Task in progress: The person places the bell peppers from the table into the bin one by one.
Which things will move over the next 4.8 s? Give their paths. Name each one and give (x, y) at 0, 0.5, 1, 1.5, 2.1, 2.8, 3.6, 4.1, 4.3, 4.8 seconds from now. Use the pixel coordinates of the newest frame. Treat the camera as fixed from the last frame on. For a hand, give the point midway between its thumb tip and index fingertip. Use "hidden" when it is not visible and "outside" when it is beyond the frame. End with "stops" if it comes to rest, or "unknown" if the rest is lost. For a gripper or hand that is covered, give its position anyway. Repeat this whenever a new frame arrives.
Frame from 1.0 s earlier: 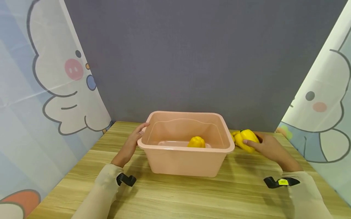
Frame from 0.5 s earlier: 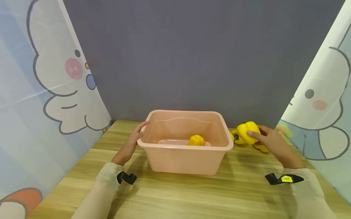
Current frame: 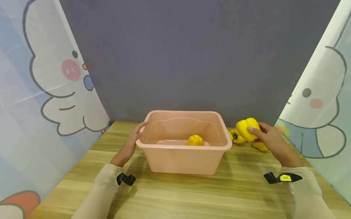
yellow bell pepper: (247, 130) (246, 128) (243, 127) (241, 127) (239, 126) (237, 126) (233, 122) (227, 118) (225, 118) (216, 118)
right hand: (255, 127) (254, 125) (251, 124) (248, 124) (245, 124) (244, 125) (240, 121) (231, 117) (229, 117) (219, 116)

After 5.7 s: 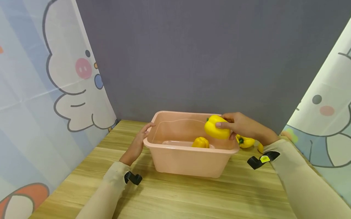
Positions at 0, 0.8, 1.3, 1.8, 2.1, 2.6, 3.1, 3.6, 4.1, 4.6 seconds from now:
yellow bell pepper: (218, 127) (212, 122) (206, 125) (205, 121) (204, 123) (203, 122) (193, 141) stops
right hand: (218, 125) (210, 123) (201, 124) (197, 122) (195, 124) (193, 123) (191, 120) (206, 115) (236, 111) (250, 128)

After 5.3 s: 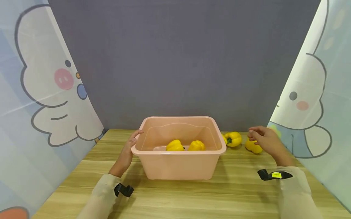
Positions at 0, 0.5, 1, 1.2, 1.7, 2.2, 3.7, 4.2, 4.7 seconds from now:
right hand: (252, 132) (262, 137) (266, 141) (264, 140) (259, 140) (260, 142) stops

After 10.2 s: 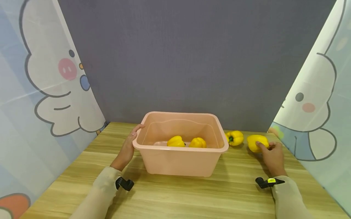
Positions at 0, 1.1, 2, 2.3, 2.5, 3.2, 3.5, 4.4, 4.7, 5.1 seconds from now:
yellow bell pepper: (258, 144) (256, 139) (256, 139) (257, 139) (257, 139) (252, 135) (249, 134) (241, 129) (240, 129) (239, 127)
right hand: (268, 146) (267, 142) (267, 141) (267, 141) (269, 140) (262, 135) (259, 133) (251, 127) (250, 127) (248, 127)

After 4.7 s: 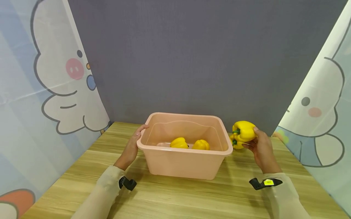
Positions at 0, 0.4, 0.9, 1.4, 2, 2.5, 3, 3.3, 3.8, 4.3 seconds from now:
yellow bell pepper: (244, 131) (243, 130) (242, 128) (240, 126) (234, 124) (229, 121) (225, 122) (225, 120) (219, 119) (212, 124)
right hand: (254, 130) (253, 130) (252, 127) (250, 124) (244, 120) (240, 118) (234, 117) (234, 116) (228, 113) (218, 118)

